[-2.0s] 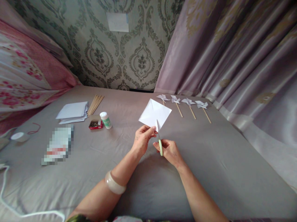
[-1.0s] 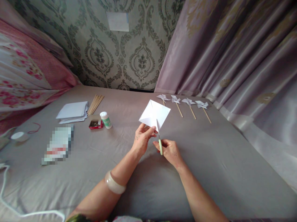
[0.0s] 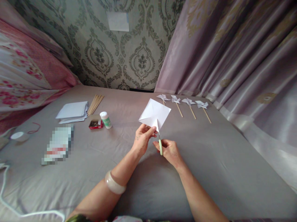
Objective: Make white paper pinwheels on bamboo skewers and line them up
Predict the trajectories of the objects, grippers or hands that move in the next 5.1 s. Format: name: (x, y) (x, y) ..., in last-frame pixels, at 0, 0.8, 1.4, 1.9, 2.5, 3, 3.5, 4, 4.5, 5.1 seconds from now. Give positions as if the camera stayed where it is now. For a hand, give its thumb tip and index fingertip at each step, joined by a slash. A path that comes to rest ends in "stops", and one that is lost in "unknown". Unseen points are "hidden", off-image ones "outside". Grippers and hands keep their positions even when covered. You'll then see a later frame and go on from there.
white paper square with diagonal slits: (155, 115) (155, 115) (155, 115) (155, 114) (156, 116) (161, 124) (163, 130) (166, 125) (151, 116) (149, 115)
green-handled scissors: (160, 139) (160, 139) (160, 139) (160, 138) (182, 129) (185, 127) (179, 130) (183, 131) (168, 134) (156, 142)
left hand: (157, 128)/(155, 125) (157, 128)/(155, 125) (157, 128)/(155, 125) (157, 128)/(155, 125) (152, 125)/(150, 126) (152, 128)/(152, 129) (154, 128)/(153, 127) (165, 135)/(163, 131) (153, 126)/(150, 126) (151, 125)/(149, 124)
right hand: (153, 143)/(159, 150) (153, 143)/(159, 150) (153, 142)/(159, 150) (153, 143)/(159, 150) (176, 130)/(173, 137) (177, 129)/(176, 138) (169, 134)/(175, 140) (173, 132)/(174, 137) (161, 137)/(163, 145) (151, 148)/(157, 154)

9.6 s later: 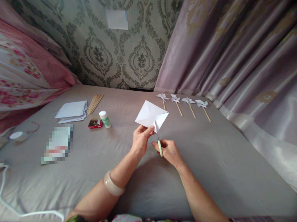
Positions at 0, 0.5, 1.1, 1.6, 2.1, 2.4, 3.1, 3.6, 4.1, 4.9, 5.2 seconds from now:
white paper square with diagonal slits: (152, 116) (151, 116) (151, 116) (151, 116) (151, 116) (151, 118) (146, 122) (148, 123) (150, 123) (158, 136) (159, 138)
green-handled scissors: (158, 139) (158, 139) (158, 139) (159, 139) (159, 139) (157, 141) (215, 152) (218, 154) (222, 161) (225, 163) (225, 163)
left hand: (155, 127)/(152, 125) (155, 127)/(152, 125) (155, 126)/(153, 125) (155, 127)/(153, 124) (155, 127)/(152, 124) (153, 126)/(151, 124) (151, 128)/(148, 126) (152, 128)/(148, 129) (153, 129)/(151, 128) (151, 132)/(148, 130) (149, 134)/(147, 130)
right hand: (152, 145)/(160, 151) (152, 144)/(160, 151) (153, 143)/(160, 151) (153, 144)/(161, 151) (154, 143)/(161, 151) (152, 146)/(158, 153) (209, 158)/(217, 164) (216, 159)/(224, 163) (224, 160)/(224, 162) (163, 134)/(162, 135) (164, 135)/(162, 135)

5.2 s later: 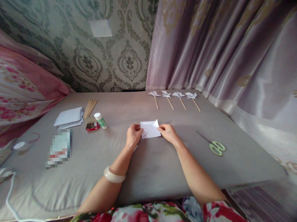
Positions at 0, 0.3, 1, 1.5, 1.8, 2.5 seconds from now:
green glue stick with white cap: (101, 121) (101, 121) (101, 121) (101, 122) (105, 118) (146, 122)
left hand: (143, 129)/(141, 126) (126, 120)/(125, 119) (103, 126)/(94, 122) (105, 121)/(99, 121) (110, 117)/(104, 116) (148, 125)/(146, 123)
right hand: (158, 129)/(156, 129) (159, 127)/(157, 128) (157, 129)/(157, 126) (153, 132)/(152, 134) (152, 129)/(150, 130) (149, 130)/(149, 122)

